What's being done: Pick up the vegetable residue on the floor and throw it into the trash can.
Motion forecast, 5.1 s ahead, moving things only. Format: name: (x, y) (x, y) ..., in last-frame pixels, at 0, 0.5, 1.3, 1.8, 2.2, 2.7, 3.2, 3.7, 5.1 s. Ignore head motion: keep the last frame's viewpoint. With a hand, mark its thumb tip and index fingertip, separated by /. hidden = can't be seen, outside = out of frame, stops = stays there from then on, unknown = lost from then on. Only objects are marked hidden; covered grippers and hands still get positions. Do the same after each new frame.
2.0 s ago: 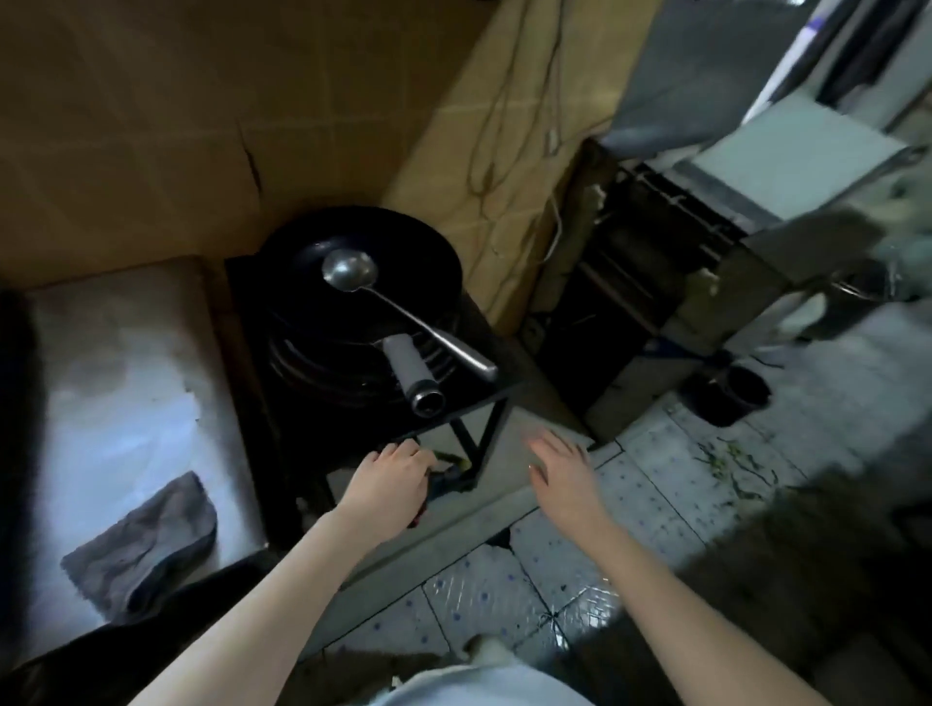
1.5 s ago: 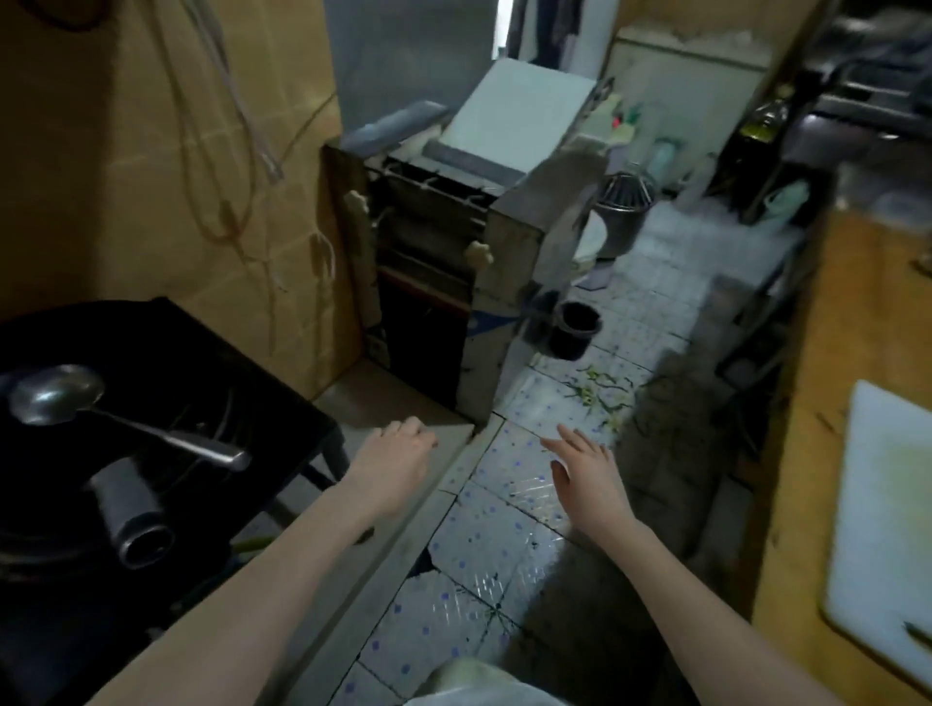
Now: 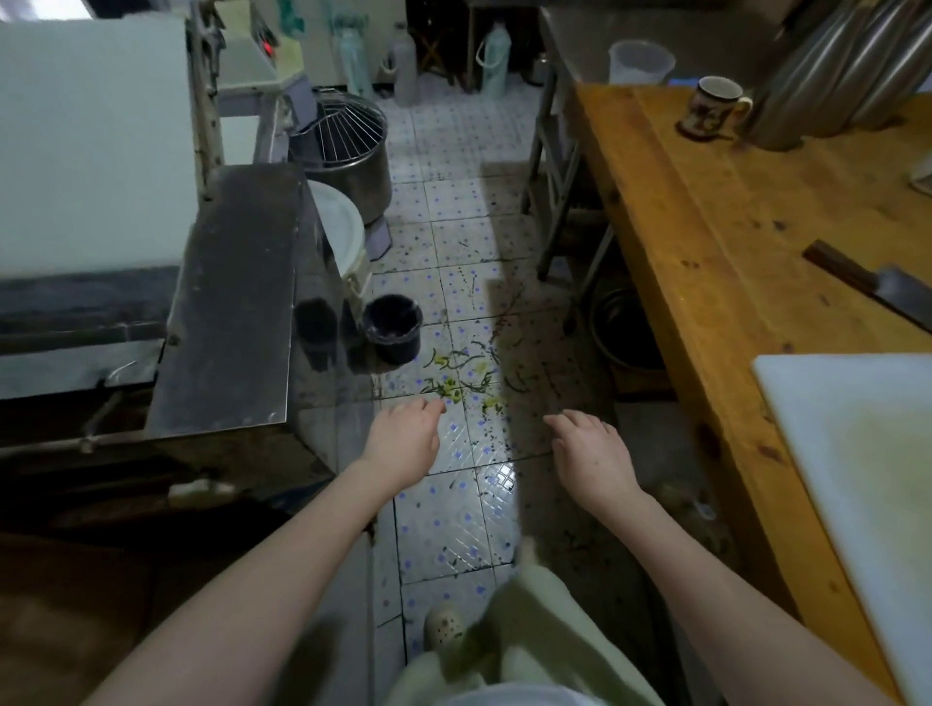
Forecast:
left hand: (432, 423)/(442, 399) (437, 315)/(441, 302) (435, 298)/(437, 293) (430, 353)/(433, 346) (431, 379)/(435, 369) (445, 395)/(438, 377) (440, 398)/(438, 391) (434, 390)/(434, 393) (425, 399)/(430, 397)
right hand: (560, 439)/(545, 412) (537, 309)/(525, 296) (500, 301)/(490, 293) (482, 353)/(472, 345) (468, 366)/(466, 364) (465, 380)/(461, 377) (466, 385)/(463, 383) (450, 390)/(445, 385) (464, 385)/(454, 383)

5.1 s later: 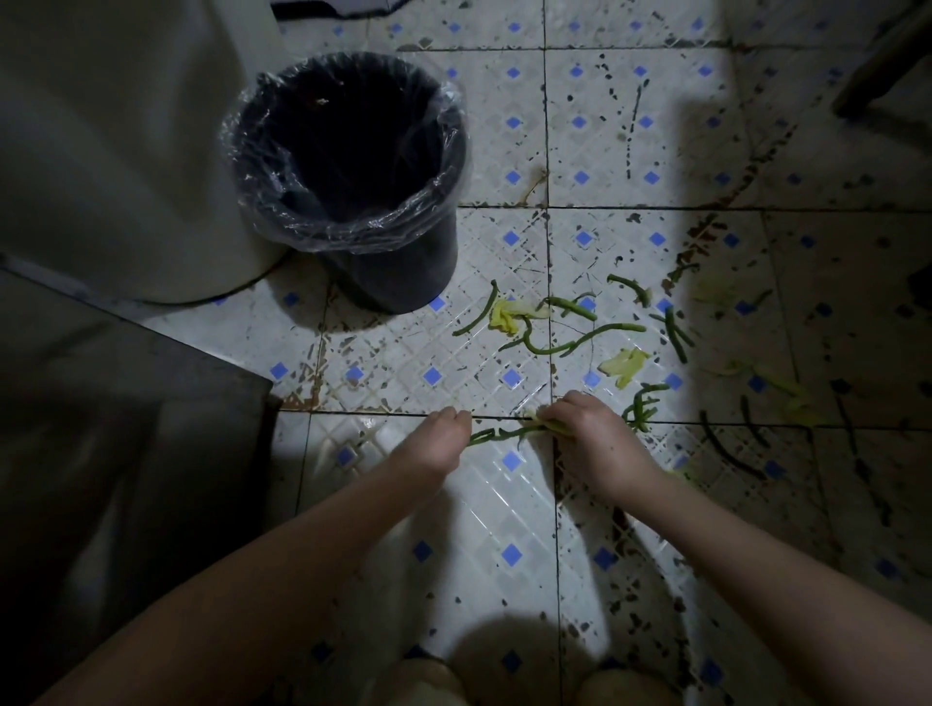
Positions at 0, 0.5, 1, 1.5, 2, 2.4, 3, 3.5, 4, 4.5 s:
small bunch of green stems: (479, 435) (461, 404) (395, 204) (281, 104) hidden hidden hidden hidden hidden hidden
bunch of lettuce scraps with a stem: (542, 425) (547, 386) (539, 216) (443, 133) (387, 197) hidden hidden hidden hidden hidden
yellow-green leaf with a curved stem: (504, 314) (504, 314) (504, 314) (504, 314) (504, 314) (504, 314) (504, 314) (504, 314) (531, 320) (517, 318)
bunch of long curved green stems: (568, 332) (568, 332) (568, 332) (568, 332) (568, 332) (568, 332) (568, 332) (568, 332) (553, 340) (547, 351)
left hand: (440, 435)/(456, 426) (411, 408)/(446, 381) (387, 267)/(402, 224) (289, 165)/(320, 110) (252, 184)/(278, 141) (366, 182)/(381, 138) (489, 308)/(512, 277) (519, 348)/(505, 289) (497, 336)/(516, 321) (479, 318)/(494, 315)
right hand: (569, 430)/(537, 413) (572, 391)/(543, 372) (560, 216)/(538, 201) (462, 125)/(444, 115) (402, 161)/(367, 116) (515, 171)/(486, 138) (661, 286)/(631, 253) (623, 321)/(597, 301) (577, 327)/(563, 298) (551, 363)/(546, 320)

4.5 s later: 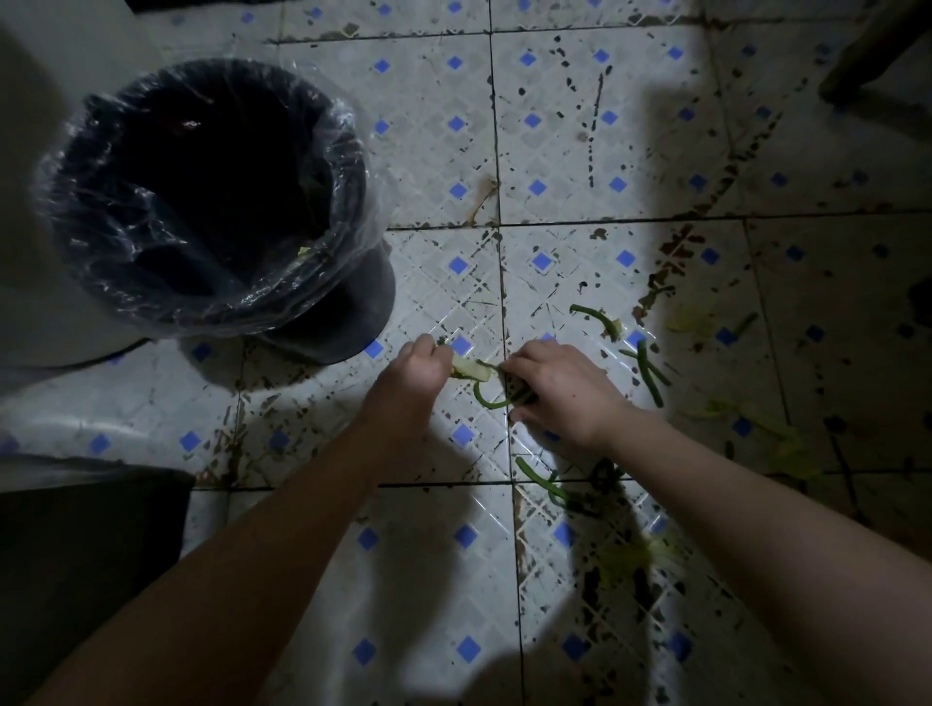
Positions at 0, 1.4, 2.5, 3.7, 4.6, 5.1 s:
yellow-green leaf with a curved stem: (465, 368) (454, 326) (216, 286) hidden hidden hidden
bunch of long curved green stems: (508, 390) (533, 332) (121, 125) hidden hidden hidden
left hand: (420, 370)/(438, 363) (372, 350)/(417, 306) (96, 298)/(129, 235) (427, 303)/(489, 232) (554, 354)/(606, 314) (582, 339)/(621, 316)
right hand: (509, 414)/(502, 362) (570, 328)/(555, 318) (159, 116)/(185, 85) (708, 286)/(680, 238) (762, 376)/(738, 358) (786, 404)/(754, 362)

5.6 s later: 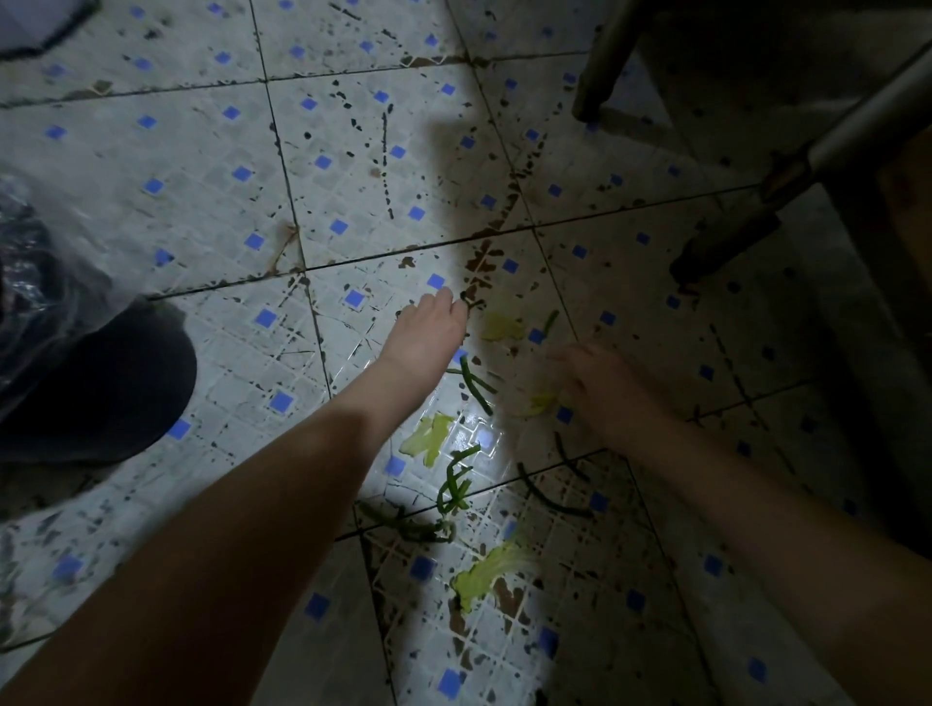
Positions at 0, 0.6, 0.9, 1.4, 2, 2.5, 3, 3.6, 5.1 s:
small leaf and short stem bunch: (501, 328) (501, 328) (514, 331) (517, 341) (456, 335) (422, 348) (395, 362) (361, 377) (258, 392)
crossed green stem pieces: (473, 383) (473, 383) (473, 383) (473, 383) (473, 383) (473, 383) (473, 383) (451, 385) (432, 374)
left hand: (420, 349)/(450, 313) (456, 326)/(473, 321) (511, 326)/(509, 326) (498, 334)/(507, 332) (421, 348)/(441, 337) (394, 347)/(407, 345) (368, 369)/(379, 368) (325, 382)/(346, 382) (201, 406)/(231, 401)
right hand: (578, 383)/(548, 348) (612, 386)/(599, 379) (609, 391)/(590, 377) (613, 394)/(594, 385) (546, 356)/(544, 347) (562, 349)/(538, 329) (524, 350)/(505, 347) (463, 372)/(449, 373) (456, 401)/(421, 383)

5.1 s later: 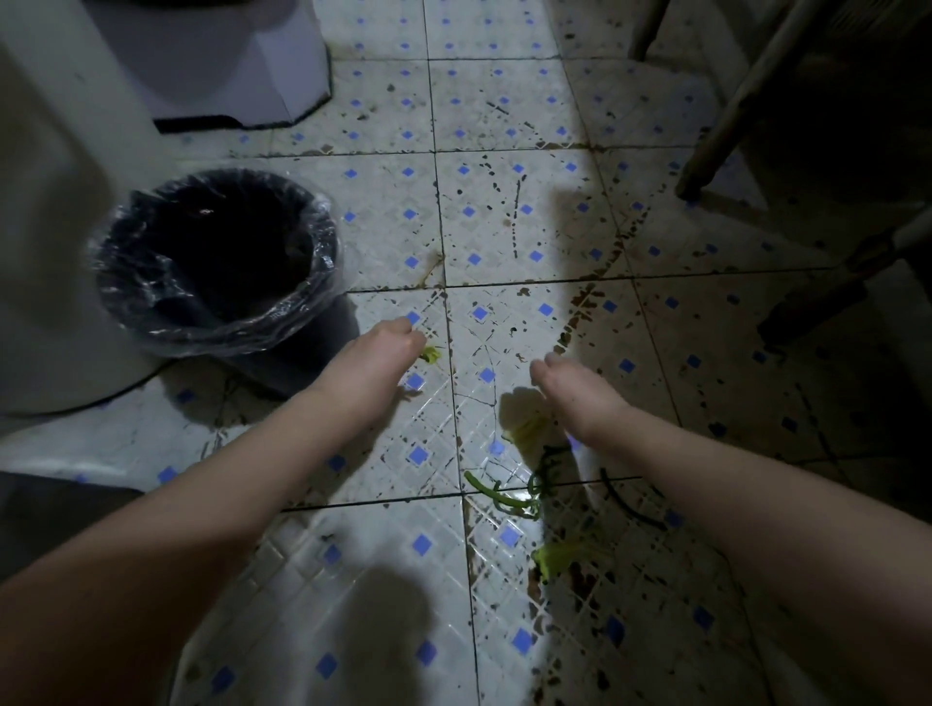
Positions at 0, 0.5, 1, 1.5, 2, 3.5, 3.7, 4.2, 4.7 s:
small leaf and short stem bunch: (428, 354) (341, 269) (207, 312) hidden hidden hidden hidden hidden hidden
crossed green stem pieces: (543, 373) (481, 254) (261, 226) hidden hidden hidden hidden hidden hidden
dark green stems with a pale leaf: (632, 501) (632, 501) (632, 501) (632, 501) (632, 501) (639, 454) (636, 451) (633, 425) (617, 425)
left hand: (388, 357)/(408, 358) (315, 275)/(324, 269) (138, 310)/(175, 258) (86, 296)/(123, 265) (342, 269)/(351, 247) (521, 439)/(545, 412) (499, 439)/(548, 408) (509, 435)/(546, 424) (519, 456)/(557, 438)
right hand: (560, 398)/(533, 378) (520, 264)/(494, 255) (332, 230)/(313, 227) (273, 253)/(260, 246) (510, 269)/(485, 259) (669, 458)/(651, 423) (672, 464)/(653, 427) (655, 427)/(640, 403) (635, 431)/(619, 417)

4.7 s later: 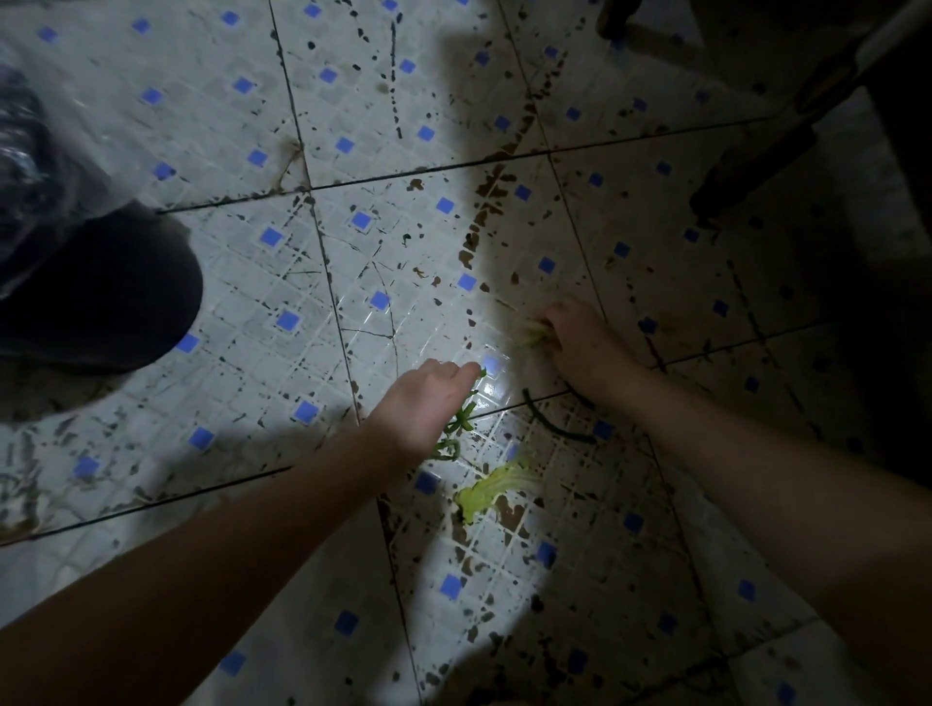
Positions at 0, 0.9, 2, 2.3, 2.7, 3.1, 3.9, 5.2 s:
tangled green stems with a leaf: (463, 408) (467, 382) (390, 343) (306, 287) outside hidden hidden hidden
dark green stems with a pale leaf: (540, 336) (577, 382) (537, 354) (483, 265) (244, 135) outside hidden hidden
left hand: (426, 394)/(470, 365) (443, 381)/(470, 359) (357, 358)/(382, 324) (257, 326)/(292, 277) outside outside outside (251, 299)/(289, 270)
right hand: (559, 341)/(541, 328) (580, 379)/(581, 381) (545, 361)/(546, 358) (514, 272)/(491, 259) (324, 143)/(283, 106) outside (130, 133)/(76, 90) (506, 236)/(483, 215)

